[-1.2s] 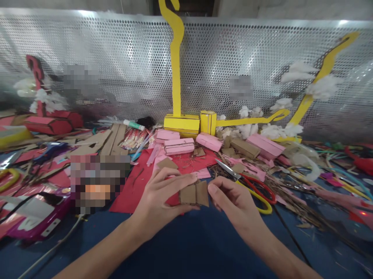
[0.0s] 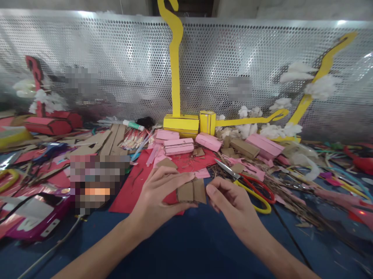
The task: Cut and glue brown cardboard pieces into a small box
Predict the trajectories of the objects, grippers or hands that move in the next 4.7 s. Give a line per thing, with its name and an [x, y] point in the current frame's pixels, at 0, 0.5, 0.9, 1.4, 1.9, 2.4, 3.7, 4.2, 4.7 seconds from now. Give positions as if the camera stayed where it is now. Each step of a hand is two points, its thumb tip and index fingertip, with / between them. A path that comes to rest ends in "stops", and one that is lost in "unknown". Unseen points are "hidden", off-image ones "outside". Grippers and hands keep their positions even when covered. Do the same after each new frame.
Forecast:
small brown cardboard box: [191, 191] [190, 193] [191, 192] [191, 194] [191, 194] [191, 188] [178, 182] [184, 188] [179, 195]
scissors with yellow and red handles: [244, 183] [244, 183] [244, 183] [244, 183] [244, 183] [244, 183] [258, 158] [247, 172] [235, 187]
left hand: [195, 203]/[196, 175] [196, 205]/[194, 178] [195, 203]/[194, 178] [194, 204]/[194, 179] [195, 207]/[194, 180] [192, 197]/[191, 171] [171, 165]/[189, 173] [176, 169]/[190, 179] [178, 171]/[193, 180]
right hand: [209, 185]/[213, 203] [203, 190]/[213, 206] [204, 189]/[211, 204] [203, 189]/[212, 205] [203, 191]/[212, 207] [208, 183]/[211, 196] [259, 167]/[266, 160] unknown

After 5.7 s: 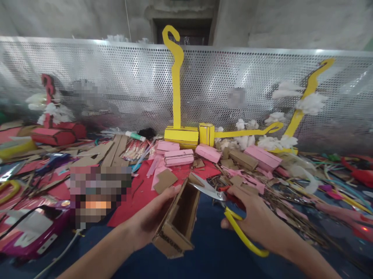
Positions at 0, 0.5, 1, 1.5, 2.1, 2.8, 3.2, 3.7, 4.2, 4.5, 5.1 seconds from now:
small brown cardboard box: [178, 218] [178, 219] [177, 222] [182, 230] [181, 230] [179, 226] [183, 193] [181, 189] [180, 192] [182, 196] [180, 196]
scissors with yellow and red handles: [228, 208] [229, 207] [230, 206] [226, 212] [229, 211] [229, 208] [232, 207] [236, 205] [229, 221] stops
left hand: [180, 187]/[196, 200] [179, 186]/[195, 198] [179, 186]/[195, 200] [186, 192]/[196, 212] [187, 194]/[197, 212] [184, 191]/[198, 208] [173, 179]/[188, 185] [171, 175]/[186, 178] [174, 181]/[185, 184] stops
right hand: [220, 221]/[226, 200] [221, 215]/[233, 208] [220, 216]/[238, 213] [217, 228]/[223, 203] [215, 224]/[233, 214] [216, 218]/[235, 215] unknown

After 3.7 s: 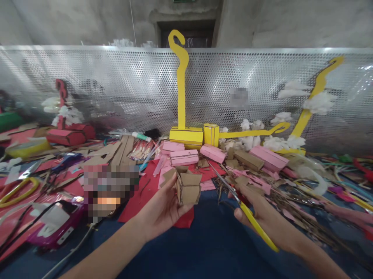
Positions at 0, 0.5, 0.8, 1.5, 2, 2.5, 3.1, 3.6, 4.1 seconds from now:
small brown cardboard box: [188, 188] [187, 190] stops
scissors with yellow and red handles: [242, 204] [235, 220] [233, 220] [233, 219] [232, 223] [232, 223] [231, 224] [231, 225] [226, 220]
left hand: [178, 174]/[192, 177] [180, 180]/[191, 183] [184, 182]/[193, 187] [181, 182]/[192, 185] [184, 182]/[195, 184] [183, 183]/[192, 187] stops
right hand: [231, 209]/[233, 200] [222, 228]/[235, 217] [219, 228]/[237, 220] [221, 233]/[235, 218] [219, 237]/[228, 217] [216, 235]/[231, 223] [214, 236]/[242, 230] [215, 236]/[245, 231] [214, 239]/[222, 215]

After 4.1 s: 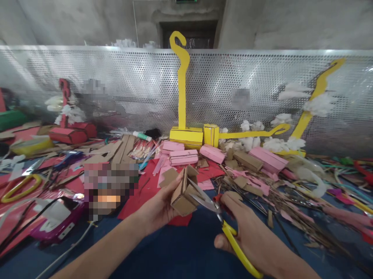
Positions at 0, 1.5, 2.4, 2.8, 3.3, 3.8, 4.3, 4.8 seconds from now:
scissors with yellow and red handles: [223, 219] [226, 226] [229, 230] [231, 214] [229, 217] [226, 220] [227, 223] [228, 226]
left hand: [182, 180]/[190, 184] [184, 184]/[193, 187] [184, 185]/[193, 187] [182, 181]/[193, 188] [180, 178]/[190, 184] [182, 180]/[192, 189] [183, 181]/[192, 187] [185, 184]/[193, 192]
right hand: [210, 237]/[220, 214] [209, 241]/[229, 228] [212, 245]/[242, 236] [215, 228]/[243, 224] [218, 234]/[224, 202] [214, 245]/[223, 208] [213, 242]/[227, 220] [214, 242]/[240, 233]

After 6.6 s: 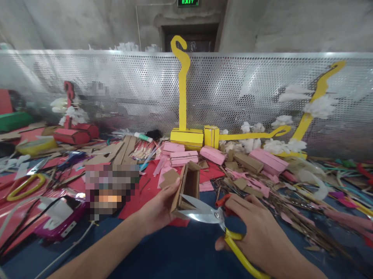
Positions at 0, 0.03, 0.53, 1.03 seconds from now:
small brown cardboard box: [186, 191] [187, 191] [187, 192] [182, 179]
scissors with yellow and red handles: [225, 224] [225, 224] [225, 230] [228, 216]
left hand: [181, 181]/[190, 185] [181, 181]/[189, 185] [183, 181]/[191, 189] [175, 174]/[181, 173]
right hand: [212, 235]/[223, 213] [213, 234]/[223, 214] [211, 244]/[227, 227] [216, 228]/[226, 201]

